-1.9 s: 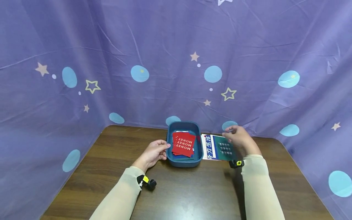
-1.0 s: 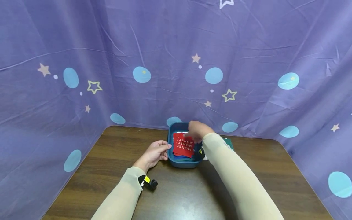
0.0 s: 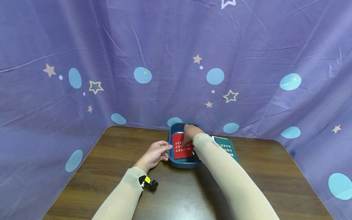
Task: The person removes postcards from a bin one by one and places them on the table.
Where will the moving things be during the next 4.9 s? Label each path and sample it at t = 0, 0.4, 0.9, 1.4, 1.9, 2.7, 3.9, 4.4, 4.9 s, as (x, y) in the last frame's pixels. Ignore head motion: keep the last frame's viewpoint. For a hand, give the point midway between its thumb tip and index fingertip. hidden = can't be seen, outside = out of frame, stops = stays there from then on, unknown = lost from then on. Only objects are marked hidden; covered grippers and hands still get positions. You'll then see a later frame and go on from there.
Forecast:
red MONEY postcard: (183, 146) (185, 140) (203, 133) (226, 136) (230, 145) (228, 148) stops
right hand: (180, 140) (187, 134) (204, 128) (227, 133) (231, 142) (230, 147) (219, 138) (191, 131) (180, 136)

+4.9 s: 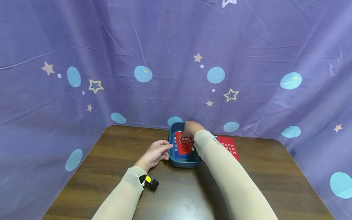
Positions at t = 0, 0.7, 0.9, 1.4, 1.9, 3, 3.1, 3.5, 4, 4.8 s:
red GOOD LUCK postcard: (186, 142) (183, 144) (184, 144) (187, 136) (216, 127) (238, 143) (236, 144) (232, 146) (232, 147) (229, 148)
right hand: (180, 136) (180, 140) (181, 139) (186, 131) (216, 124) (238, 139) (237, 139) (232, 142) (232, 146) (231, 143)

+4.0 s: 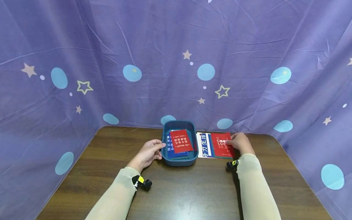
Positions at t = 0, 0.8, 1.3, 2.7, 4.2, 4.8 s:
red Be Myself postcard with Chinese text: (181, 141) (181, 141) (181, 141) (180, 141) (192, 134) (212, 132)
right hand: (225, 143) (224, 140) (207, 133) (174, 135) (192, 122) (215, 127)

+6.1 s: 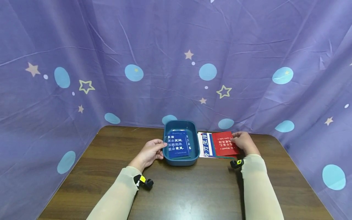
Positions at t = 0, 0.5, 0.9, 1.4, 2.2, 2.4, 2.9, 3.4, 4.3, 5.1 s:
blue postcard with four lines of Chinese text: (178, 145) (178, 145) (178, 145) (178, 145) (178, 145) (178, 145) (178, 145) (177, 146) (179, 143) (202, 131)
right hand: (228, 138) (229, 138) (230, 142) (230, 143) (208, 131) (199, 131) (176, 128) (174, 137) (177, 136) (202, 124)

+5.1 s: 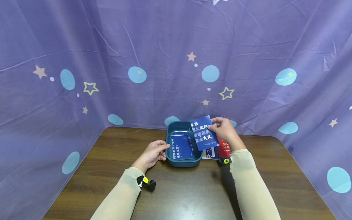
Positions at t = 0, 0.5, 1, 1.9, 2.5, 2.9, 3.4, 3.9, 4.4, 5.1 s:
blue postcard with four lines of Chinese text: (205, 133) (224, 132) (234, 140) (233, 147) stops
blue postcard with two lines of Chinese text: (181, 147) (181, 147) (181, 147) (181, 147) (181, 147) (181, 147) (181, 147) (181, 147) (180, 148) (184, 134)
right hand: (205, 125) (224, 125) (234, 133) (233, 144) (229, 132) (216, 128) (188, 127) (175, 135) (173, 141) (183, 127)

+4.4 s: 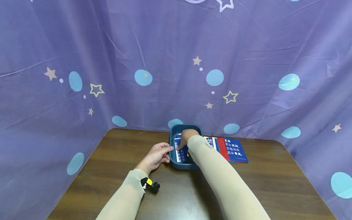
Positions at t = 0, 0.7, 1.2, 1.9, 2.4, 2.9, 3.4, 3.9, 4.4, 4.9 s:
blue postcard with two lines of Chinese text: (184, 150) (187, 137) (207, 138) (234, 139) (238, 146) (237, 151) stops
right hand: (177, 144) (186, 130) (206, 128) (234, 131) (240, 140) (239, 147) (239, 146) (239, 147) (238, 143) (217, 132)

